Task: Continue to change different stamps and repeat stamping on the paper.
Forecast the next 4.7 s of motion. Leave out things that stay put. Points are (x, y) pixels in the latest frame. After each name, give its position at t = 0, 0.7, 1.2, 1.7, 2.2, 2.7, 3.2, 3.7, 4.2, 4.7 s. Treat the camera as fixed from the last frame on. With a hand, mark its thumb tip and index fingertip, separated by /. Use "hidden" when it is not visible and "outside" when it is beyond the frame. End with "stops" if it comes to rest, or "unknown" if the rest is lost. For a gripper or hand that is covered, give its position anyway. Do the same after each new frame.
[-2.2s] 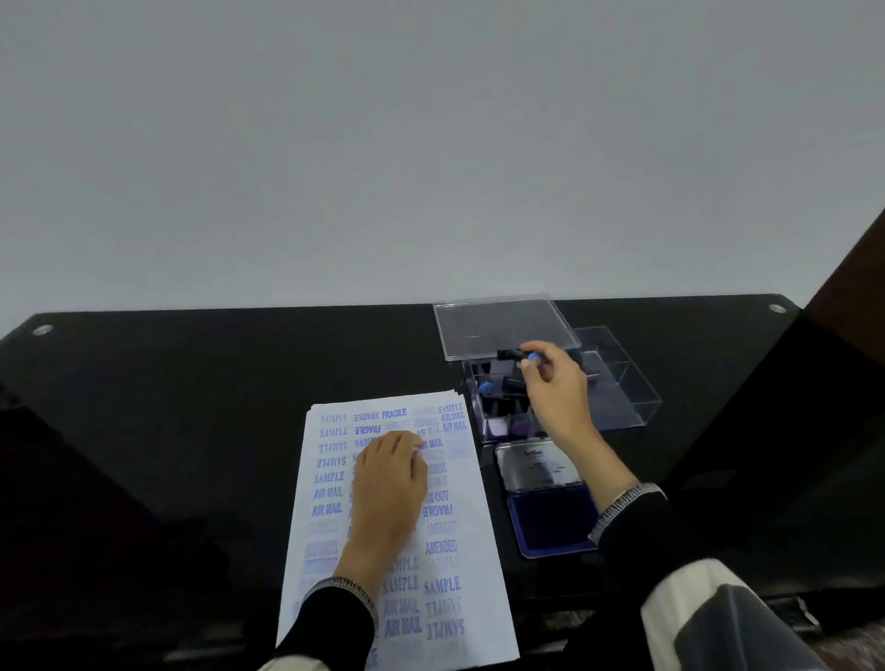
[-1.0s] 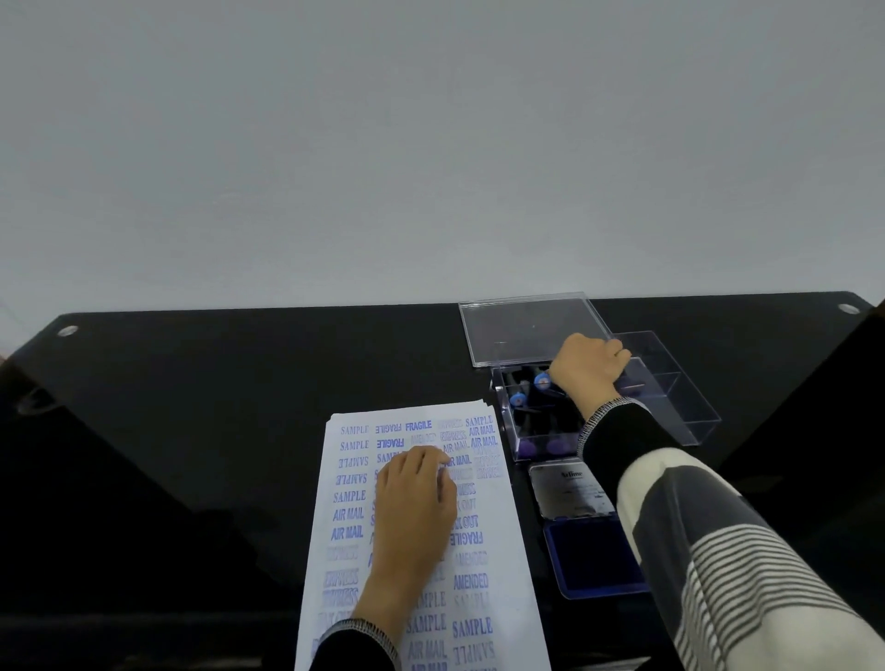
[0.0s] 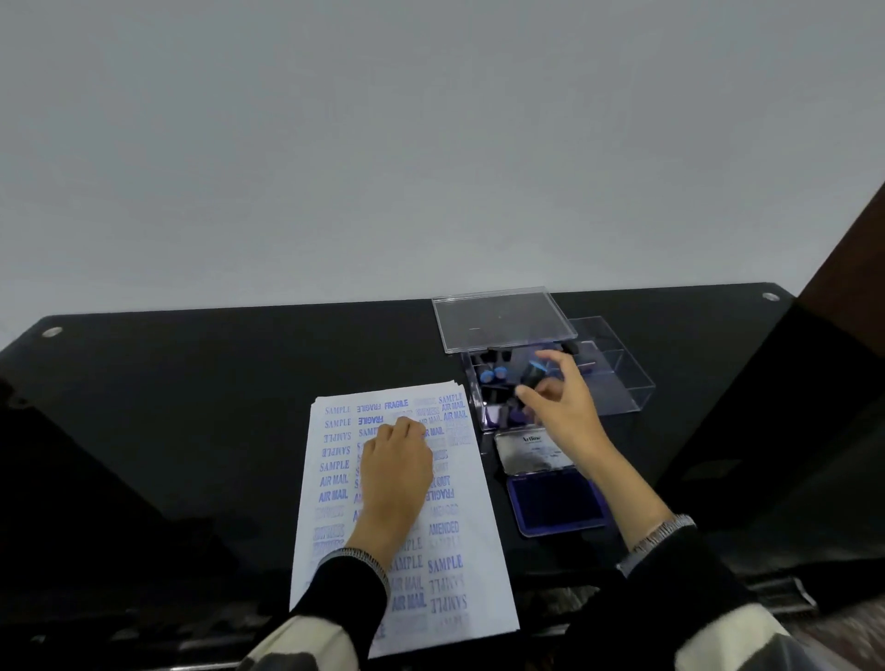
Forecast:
black stamp with blue cap: (532, 376) (572, 459) (565, 460) (557, 462) (566, 458) (560, 461) (569, 459) (568, 470) (559, 456) (557, 455)
left hand: (422, 434)/(421, 423) (535, 533)/(509, 456) (533, 533)/(509, 454) (431, 457)/(427, 433) (394, 464)/(379, 439) stops
right hand: (518, 388)/(529, 359) (556, 463)/(560, 449) (557, 470)/(559, 456) (558, 480)/(552, 460) (558, 470)/(557, 452) (557, 476)/(555, 460) (561, 470)/(562, 454) (558, 480)/(563, 471) (558, 470)/(558, 459) (558, 473)/(558, 462)

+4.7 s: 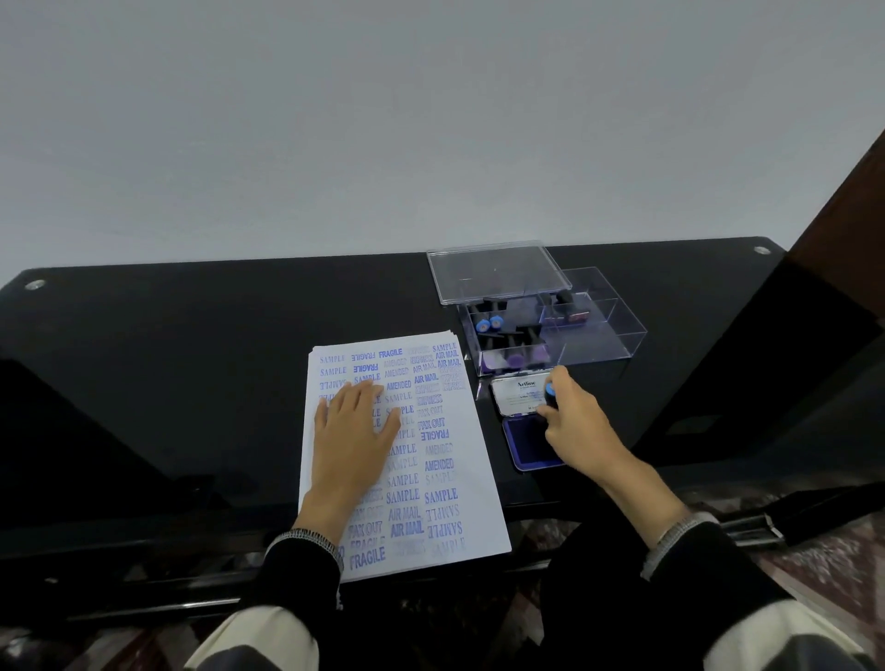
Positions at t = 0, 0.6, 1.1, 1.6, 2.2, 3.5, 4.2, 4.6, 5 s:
black stamp with blue cap: (550, 396) (519, 394) (462, 378) (456, 381) (454, 382) (453, 382) (453, 384) (453, 384) (484, 356)
left hand: (393, 408)/(378, 386) (392, 405)/(393, 386) (410, 407)/(419, 393) (412, 411)/(432, 391) (410, 412)/(434, 395) (415, 407)/(410, 384) (352, 397)/(290, 381) (362, 403)/(296, 381) (363, 404)/(301, 381)
right hand: (551, 413)/(552, 401) (523, 388)/(515, 384) (457, 370)/(459, 361) (446, 373)/(455, 356) (444, 376)/(450, 356) (443, 374)/(451, 370) (448, 379)/(450, 366) (450, 381)/(449, 373) (485, 341)/(480, 338)

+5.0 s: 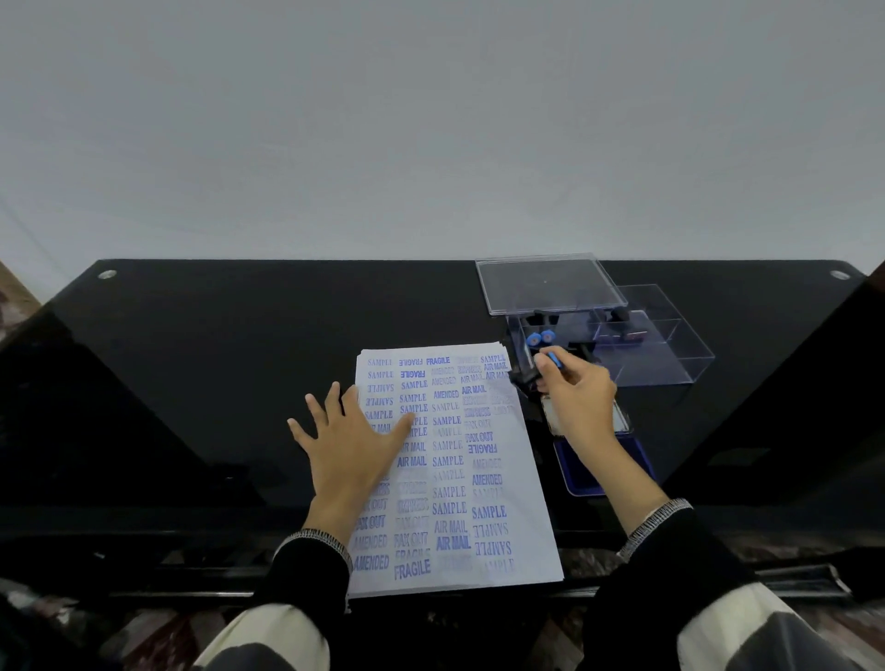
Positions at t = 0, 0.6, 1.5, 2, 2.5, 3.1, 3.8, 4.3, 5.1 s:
black stamp with blue cap: (539, 372) (564, 391) (601, 451) (595, 449) (592, 448) (596, 451) (602, 453) (604, 462) (590, 434)
right hand: (541, 356)/(535, 353) (569, 376)/(565, 378) (598, 449)/(597, 451) (599, 457)/(597, 453) (595, 460)/(592, 451) (600, 463)/(593, 456) (606, 461)/(598, 455) (605, 473)/(597, 465) (600, 452)/(590, 442)

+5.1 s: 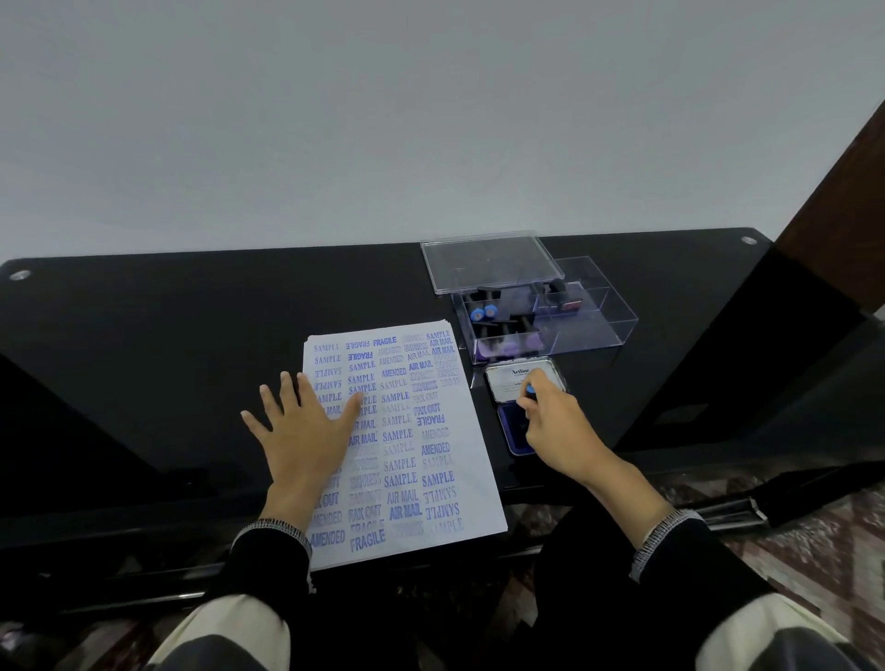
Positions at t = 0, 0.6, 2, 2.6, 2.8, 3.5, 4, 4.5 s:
black stamp with blue cap: (528, 397) (539, 413) (462, 381) (450, 375) stops
right hand: (539, 413)/(528, 405) (536, 424)/(529, 416) (466, 373)/(452, 367) (454, 370)/(445, 365) stops

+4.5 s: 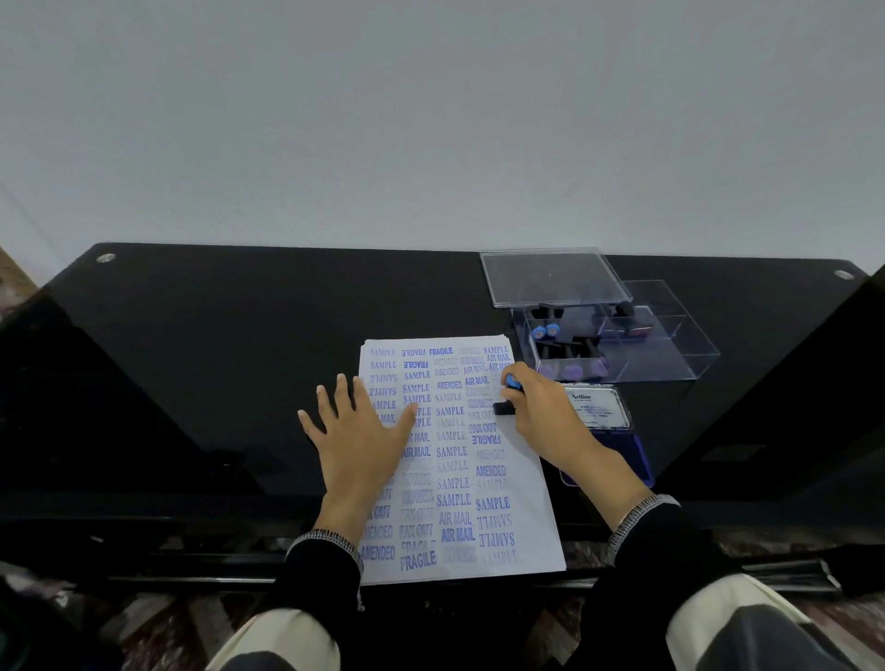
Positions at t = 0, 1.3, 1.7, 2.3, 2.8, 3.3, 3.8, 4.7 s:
right hand: (515, 393)/(505, 387) (515, 398)/(503, 388) (519, 409)/(509, 401) stops

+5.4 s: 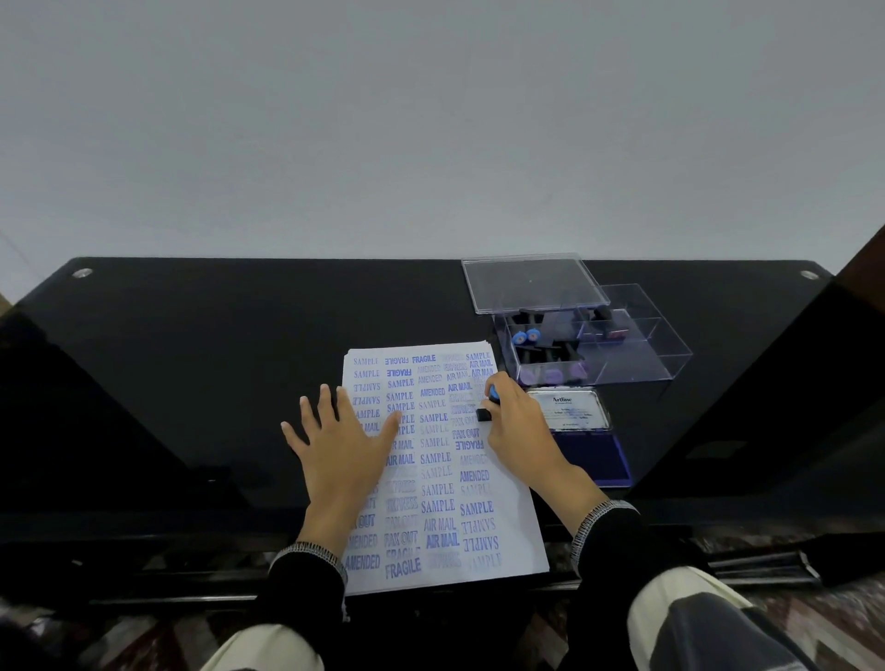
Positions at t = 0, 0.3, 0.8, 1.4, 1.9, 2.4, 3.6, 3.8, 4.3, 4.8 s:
black stamp with blue cap: (489, 404) (489, 403) (573, 388) (548, 375) (565, 297) (557, 317) (563, 328) stops
black stamp with blue cap: (600, 315) (600, 315) (600, 315) (600, 315) hidden hidden hidden (588, 314) (589, 290) (616, 415)
left hand: (395, 410)/(335, 385) (396, 410)/(335, 385) (397, 410)/(335, 385) (398, 415)/(372, 379) (395, 417)/(395, 403) (395, 415)/(396, 401) (395, 414)/(395, 401) (395, 414)/(395, 400) (395, 412)/(395, 401) (492, 415)/(497, 402)
right hand: (500, 414)/(492, 405) (499, 412)/(491, 404) (572, 382)/(564, 378) (543, 371)/(536, 356) (568, 305)/(561, 286) (562, 314)/(557, 309) (586, 313)/(609, 308) (587, 319)/(610, 306) (575, 297)/(574, 298) (595, 413)/(598, 397)

